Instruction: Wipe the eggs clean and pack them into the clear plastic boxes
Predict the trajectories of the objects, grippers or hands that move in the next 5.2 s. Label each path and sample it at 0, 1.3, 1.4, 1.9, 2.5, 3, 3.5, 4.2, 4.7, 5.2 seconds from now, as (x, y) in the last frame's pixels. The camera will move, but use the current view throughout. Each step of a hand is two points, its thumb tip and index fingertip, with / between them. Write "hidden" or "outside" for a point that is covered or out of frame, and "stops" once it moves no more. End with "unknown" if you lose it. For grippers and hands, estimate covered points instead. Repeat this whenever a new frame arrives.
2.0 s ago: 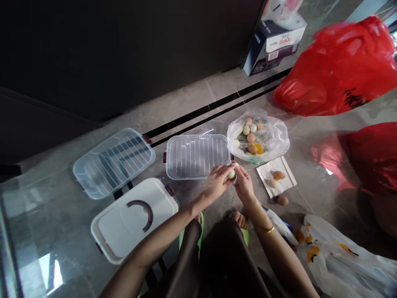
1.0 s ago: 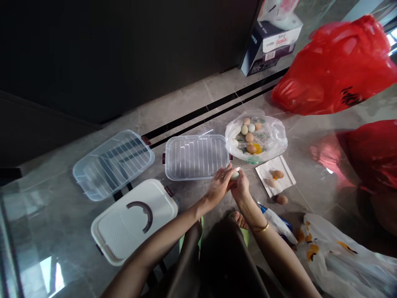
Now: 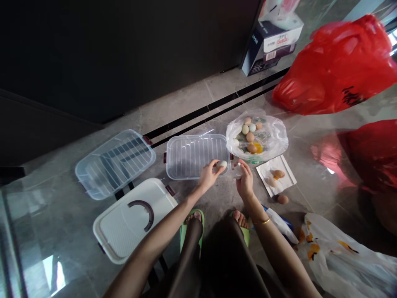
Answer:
crumpled white tissue: (238, 170) (239, 173) (239, 171) (242, 166) (239, 171) (252, 171) (255, 169) (263, 169) (258, 168) (253, 164)
greenish-white egg: hidden hidden hidden hidden hidden hidden (248, 138) (258, 168) (249, 166) (256, 173)
left hand: (224, 168)/(222, 164) (227, 172)/(224, 166) (226, 170)/(223, 165) (241, 165)/(240, 159) (234, 160)/(240, 162) (242, 142)/(242, 145) (248, 142)/(249, 139) (260, 176)/(262, 162) (250, 172)/(255, 160) (255, 179)/(261, 168)
right hand: (241, 166)/(238, 161) (241, 168)/(241, 163) (241, 169)/(242, 163) (244, 166)/(243, 161) (244, 170)/(244, 169) (254, 168)/(254, 168) (259, 167)/(257, 164) (266, 163)/(258, 158) (262, 165)/(257, 158) (259, 157)/(252, 162)

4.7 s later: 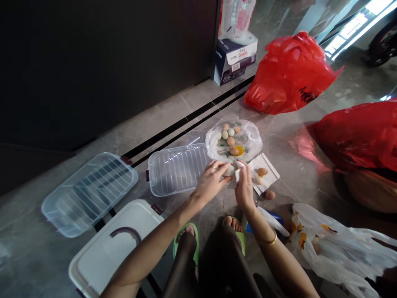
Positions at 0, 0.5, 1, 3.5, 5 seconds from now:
crumpled white tissue: (237, 171) (232, 167) (236, 167) (216, 173) (200, 167)
greenish-white egg: (229, 170) (236, 176) (233, 173) (222, 171) (207, 178)
left hand: (230, 175)/(233, 164) (236, 182)/(239, 171) (232, 178)/(234, 168) (212, 164)/(219, 164) (192, 161)/(199, 168)
right hand: (239, 167)/(235, 162) (236, 161)/(231, 166) (238, 162)/(233, 163) (219, 179)/(223, 164) (209, 177)/(204, 172)

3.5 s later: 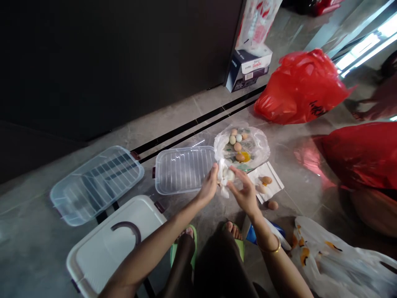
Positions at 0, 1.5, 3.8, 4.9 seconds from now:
crumpled white tissue: (223, 176) (207, 169) (208, 164) (212, 173)
greenish-white egg: (230, 175) (213, 181) hidden hidden
gray-green egg: hidden hidden (228, 153) (219, 179)
left hand: (220, 167)/(226, 168) (200, 162)/(206, 170) (200, 158)/(205, 158) (209, 168)/(213, 167)
right hand: (226, 183)/(231, 168) (216, 180)/(211, 174) (226, 159)/(229, 150) (214, 179)/(211, 171)

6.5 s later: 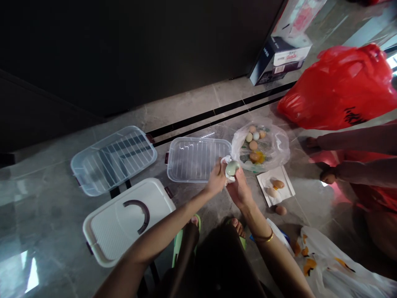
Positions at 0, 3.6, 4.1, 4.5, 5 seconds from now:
crumpled white tissue: (228, 169) (239, 185) (238, 182) stops
left hand: (225, 162)/(232, 161) (238, 179)/(241, 167) (236, 179)/(242, 166) (231, 177)/(233, 159) (234, 181)/(238, 168)

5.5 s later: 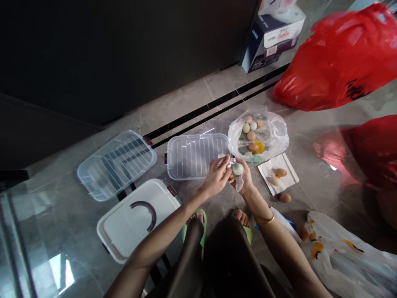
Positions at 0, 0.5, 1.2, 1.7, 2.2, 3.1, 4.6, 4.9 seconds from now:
gray-green egg: (238, 169) (239, 169) (232, 163) (226, 163) (220, 150) (219, 149) hidden hidden
left hand: (230, 171)/(232, 155) (232, 168)/(234, 167) (233, 171)/(233, 157) (231, 169)/(226, 158) (224, 152)/(221, 146) (223, 151)/(219, 145) (229, 143)/(234, 142) (238, 136)/(241, 136)
right hand: (235, 157)/(231, 164) (234, 157)/(232, 163) (233, 157)/(228, 162) (237, 159)/(236, 168) (242, 162)/(237, 171) (222, 163)/(224, 157) (243, 132)/(244, 126) (239, 131)/(241, 123)

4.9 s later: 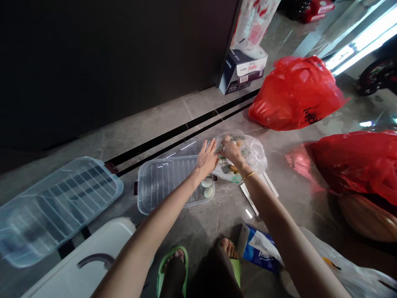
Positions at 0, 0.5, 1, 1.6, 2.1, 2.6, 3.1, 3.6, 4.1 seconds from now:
crumpled white tissue: hidden hidden hidden (230, 183) (223, 190) (223, 193) (222, 196) (222, 204) (223, 205)
pale blue-white egg: hidden hidden (212, 152) (211, 180) (212, 194) (214, 198) (216, 198) (214, 202) (219, 199)
left hand: (219, 158)/(222, 158) (210, 158)/(214, 155) (208, 158)/(209, 156) (219, 185)/(215, 175) (219, 204)/(218, 186) (224, 209)/(222, 190) (222, 208)/(218, 179) (223, 214)/(223, 187) (223, 206)/(221, 181)
right hand: (220, 152)/(222, 143) (219, 153)/(220, 146) (215, 157)/(214, 150) (224, 186)/(228, 172) (228, 185)/(223, 175) unknown

